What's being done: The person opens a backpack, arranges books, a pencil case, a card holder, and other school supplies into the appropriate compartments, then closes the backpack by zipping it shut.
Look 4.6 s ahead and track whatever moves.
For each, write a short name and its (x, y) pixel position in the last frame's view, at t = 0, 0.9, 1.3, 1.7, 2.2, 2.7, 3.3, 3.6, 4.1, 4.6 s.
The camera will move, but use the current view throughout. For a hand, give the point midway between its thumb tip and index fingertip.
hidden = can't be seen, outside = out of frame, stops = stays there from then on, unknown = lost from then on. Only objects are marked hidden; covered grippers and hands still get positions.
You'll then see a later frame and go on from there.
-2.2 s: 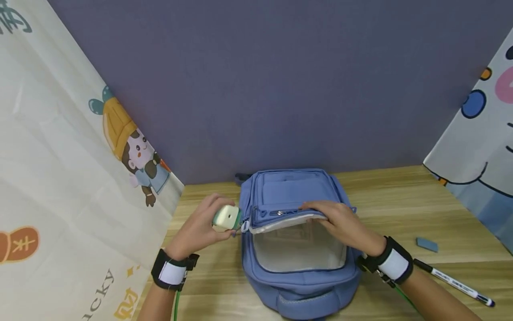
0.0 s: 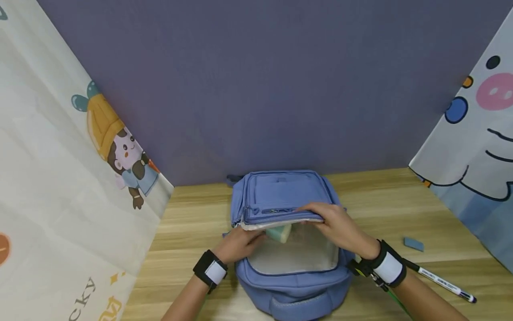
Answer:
left hand: (270, 232) (281, 222) unknown
right hand: (302, 220) (311, 258) (342, 201) (336, 208) (344, 223) (350, 243) (353, 264) (352, 272) (345, 282) (331, 284)

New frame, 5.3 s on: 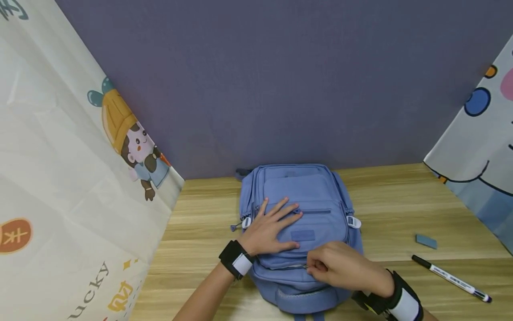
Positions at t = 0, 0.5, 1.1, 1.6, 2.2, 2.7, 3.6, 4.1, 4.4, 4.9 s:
right hand: (315, 276) (302, 275) (305, 268) (307, 267) (306, 268) stops

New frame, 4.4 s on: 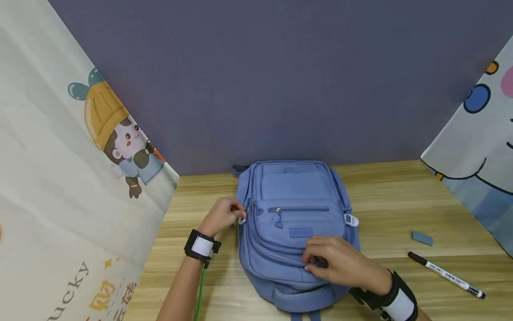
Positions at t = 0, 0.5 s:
left hand: (247, 216) (248, 204)

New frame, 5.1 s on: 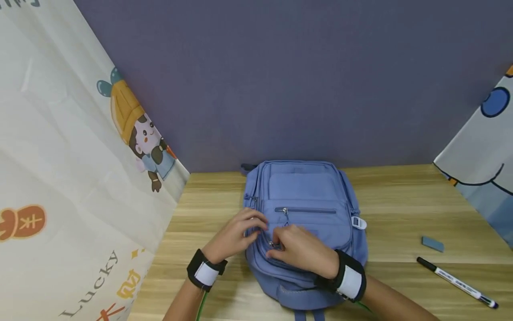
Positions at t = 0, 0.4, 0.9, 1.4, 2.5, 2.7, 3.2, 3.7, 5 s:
right hand: (275, 253) (277, 250) (284, 253) (301, 259) (350, 260) (357, 256) (364, 248) (365, 232) (365, 211)

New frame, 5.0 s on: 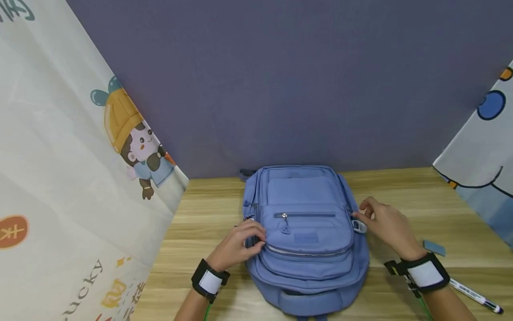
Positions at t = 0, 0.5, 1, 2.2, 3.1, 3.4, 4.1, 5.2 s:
blue backpack: (305, 240) (306, 240) (305, 239) (307, 239) (307, 240) (308, 239) (313, 246) (315, 246)
white marker with black cap: (469, 292) (469, 292) (445, 271) (316, 224) hidden hidden hidden hidden
left hand: (267, 246) (285, 254) (287, 252) (290, 179) (291, 186) (292, 187) (293, 189) (293, 196)
right hand: (364, 215) (419, 259) (438, 278) (305, 228) (292, 197) (296, 197) (307, 210) (446, 252)

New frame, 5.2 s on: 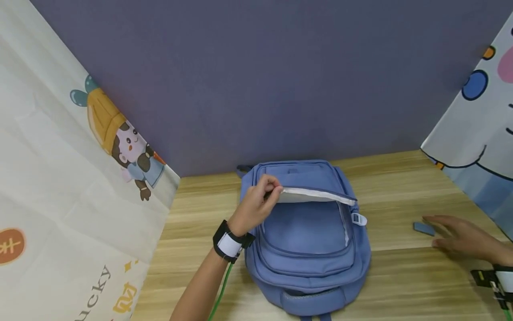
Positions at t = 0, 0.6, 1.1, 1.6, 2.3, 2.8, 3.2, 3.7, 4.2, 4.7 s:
small blue eraser: (424, 228) (411, 223) (321, 224) (294, 219) (293, 220) hidden hidden hidden hidden hidden
left hand: (282, 189) (282, 187) (282, 179) (282, 181) (283, 208) (298, 229) (302, 235) stops
right hand: (434, 232) (417, 226) (328, 226) (298, 222) (359, 196) (352, 202) (354, 208) (359, 224) (362, 244) (352, 261)

